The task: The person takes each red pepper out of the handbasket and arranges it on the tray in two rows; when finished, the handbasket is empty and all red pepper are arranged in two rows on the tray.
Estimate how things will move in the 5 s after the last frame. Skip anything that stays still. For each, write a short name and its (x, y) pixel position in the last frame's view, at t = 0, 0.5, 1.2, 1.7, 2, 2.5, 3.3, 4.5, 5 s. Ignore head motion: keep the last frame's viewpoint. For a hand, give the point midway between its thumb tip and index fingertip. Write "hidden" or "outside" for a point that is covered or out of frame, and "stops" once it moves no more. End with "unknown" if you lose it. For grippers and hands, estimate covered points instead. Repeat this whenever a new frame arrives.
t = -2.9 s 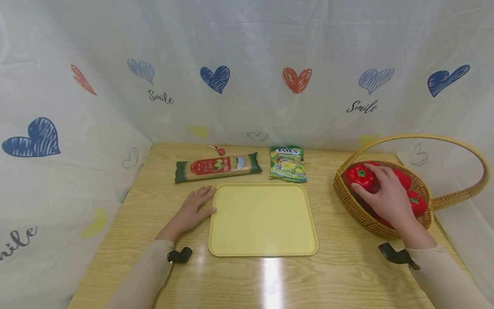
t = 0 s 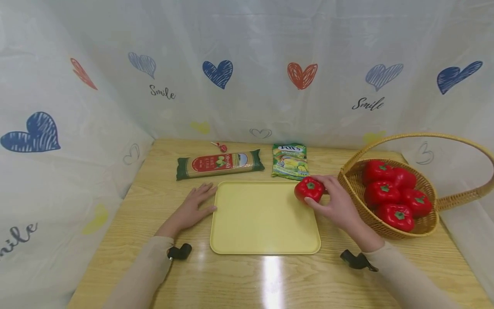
red bell pepper: (310, 190) (297, 192) (282, 191) (270, 190) (264, 189) (255, 189) (240, 185) (230, 184) (230, 185)
right hand: (308, 189) (294, 191) (278, 190) (266, 189) (260, 188) (250, 189) (235, 184) (226, 183) (225, 183)

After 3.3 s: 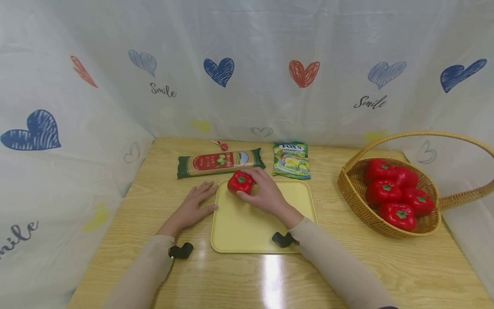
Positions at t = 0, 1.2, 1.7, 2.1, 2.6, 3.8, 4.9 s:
red bell pepper: (241, 184) (231, 183) stops
right hand: (236, 183) (226, 182) (226, 182) (227, 182) (234, 182) (255, 185) (280, 187)

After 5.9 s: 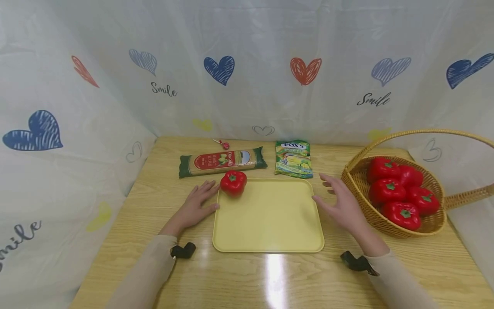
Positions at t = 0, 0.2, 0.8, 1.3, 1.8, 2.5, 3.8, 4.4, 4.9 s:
right hand: (316, 187) (323, 187) (345, 185) (363, 182) (381, 181) (388, 184) (386, 188) (387, 185) (384, 183)

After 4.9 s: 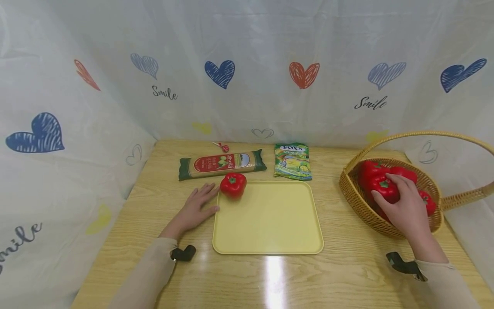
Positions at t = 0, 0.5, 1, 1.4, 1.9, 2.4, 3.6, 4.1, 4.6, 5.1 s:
red bell pepper: (381, 189) (381, 189) (381, 188) (379, 187) (376, 186) (371, 186) (339, 194) (331, 196) (317, 197) (307, 197)
right hand: (382, 184) (382, 184) (381, 183) (378, 182) (375, 181) (370, 183) (335, 193) (326, 195) (314, 196) (303, 195)

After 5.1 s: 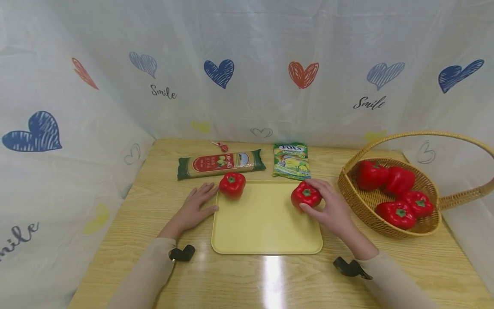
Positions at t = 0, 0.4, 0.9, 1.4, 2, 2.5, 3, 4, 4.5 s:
red bell pepper: (306, 197) (299, 195) (288, 191) (281, 189) (271, 186) stops
right hand: (302, 195) (295, 192) (284, 189) (275, 186) (266, 183) (262, 182) (262, 182) (265, 183) (270, 184)

